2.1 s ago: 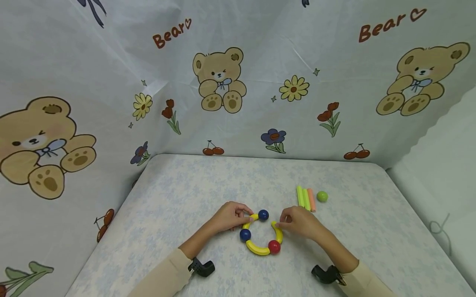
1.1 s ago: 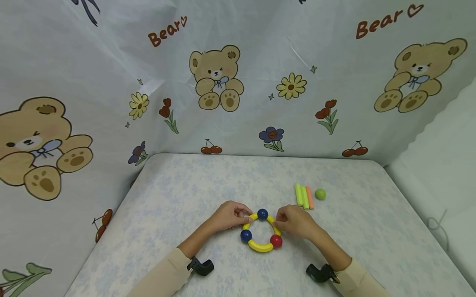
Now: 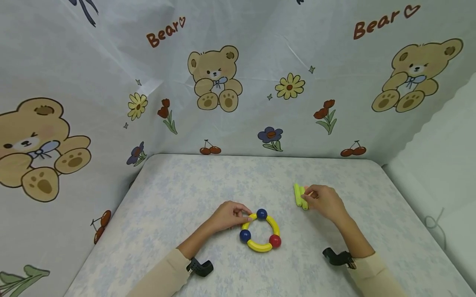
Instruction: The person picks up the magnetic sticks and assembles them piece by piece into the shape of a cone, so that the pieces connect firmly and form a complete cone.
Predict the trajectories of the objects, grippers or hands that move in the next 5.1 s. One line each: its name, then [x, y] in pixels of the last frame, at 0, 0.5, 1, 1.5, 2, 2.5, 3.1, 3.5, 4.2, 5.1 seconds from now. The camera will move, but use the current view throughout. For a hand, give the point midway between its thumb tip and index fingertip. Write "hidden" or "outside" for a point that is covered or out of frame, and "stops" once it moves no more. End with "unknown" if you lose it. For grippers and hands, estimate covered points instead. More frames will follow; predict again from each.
pink magnetic stick: [309, 197] [309, 197] [309, 197] [312, 204] [315, 206] [307, 198] [295, 195] [284, 198] [265, 204] [263, 204]
right hand: [307, 197] [315, 202] [316, 208] [322, 215] [324, 215] [312, 207] [299, 203] [287, 204] [269, 210] [271, 214]

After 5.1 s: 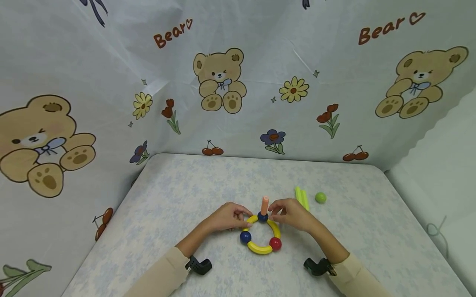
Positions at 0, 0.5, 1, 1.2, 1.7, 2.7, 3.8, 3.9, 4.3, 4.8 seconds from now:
pink magnetic stick: [265, 206] [267, 206] [268, 206] [272, 206] [279, 211] [282, 224] [283, 230] stops
right hand: [272, 216] [269, 218] [270, 218] [273, 219] [280, 224] [284, 238] [295, 238] [297, 230] [309, 207] [310, 206]

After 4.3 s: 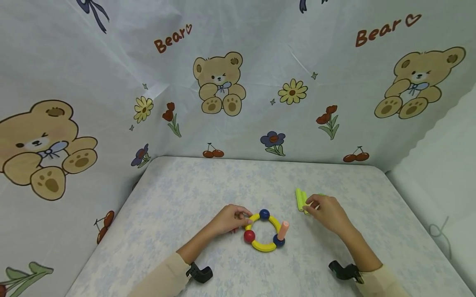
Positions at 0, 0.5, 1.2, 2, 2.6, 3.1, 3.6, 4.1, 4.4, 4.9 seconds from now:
lime green magnetic stick: [305, 202] [305, 203] [306, 203] [309, 206] [300, 203] [292, 193] [282, 195] [273, 202] stops
right hand: [309, 208] [310, 207] [310, 208] [314, 212] [304, 206] [295, 201] [284, 203] [275, 208] [272, 208] [272, 212]

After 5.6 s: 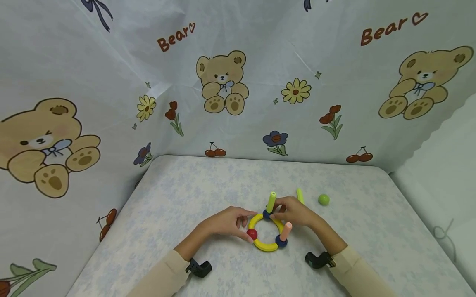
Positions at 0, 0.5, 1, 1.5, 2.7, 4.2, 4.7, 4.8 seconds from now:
pink magnetic stick: [286, 232] [281, 235] [273, 238] [257, 239] [245, 230] stops
lime green magnetic stick: [271, 203] [277, 204] [286, 209] [285, 222] [280, 236] stops
lime green magnetic stick: [300, 196] [300, 196] [300, 196] [300, 196] [300, 196] [293, 201] [285, 199] [284, 199]
left hand: [258, 228] [256, 224] [256, 220] stops
right hand: [273, 216] [278, 218] [286, 223] [287, 234] [298, 215] [298, 204] [291, 202] [289, 202]

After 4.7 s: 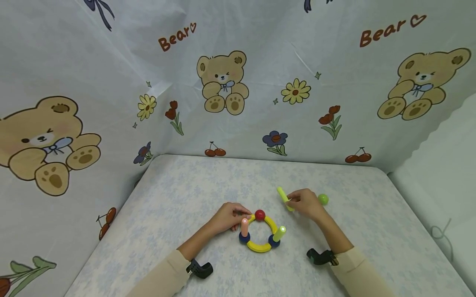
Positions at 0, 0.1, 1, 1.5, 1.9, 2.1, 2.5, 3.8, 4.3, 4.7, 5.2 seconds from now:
lime green magnetic stick: [285, 198] [283, 198] [271, 202] [264, 203] stops
right hand: [290, 202] [289, 202] [273, 208] [266, 208] [265, 209] [265, 209] [272, 206] [329, 192] [326, 197] [325, 198] [322, 195]

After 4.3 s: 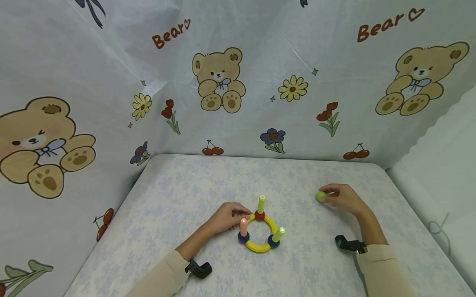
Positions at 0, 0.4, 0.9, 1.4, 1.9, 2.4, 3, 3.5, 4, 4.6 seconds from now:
green magnetic ball: [321, 196] [321, 196] [317, 193] [308, 187] [299, 187] [287, 189] [268, 193] [263, 193] stops
left hand: [254, 217] [254, 217] [254, 217] [254, 217] [253, 217] [254, 217] [254, 217] [254, 217] [246, 223] [248, 231]
right hand: [324, 195] [323, 195] [320, 192] [312, 188] [302, 186] [290, 189] [271, 193] [267, 194] stops

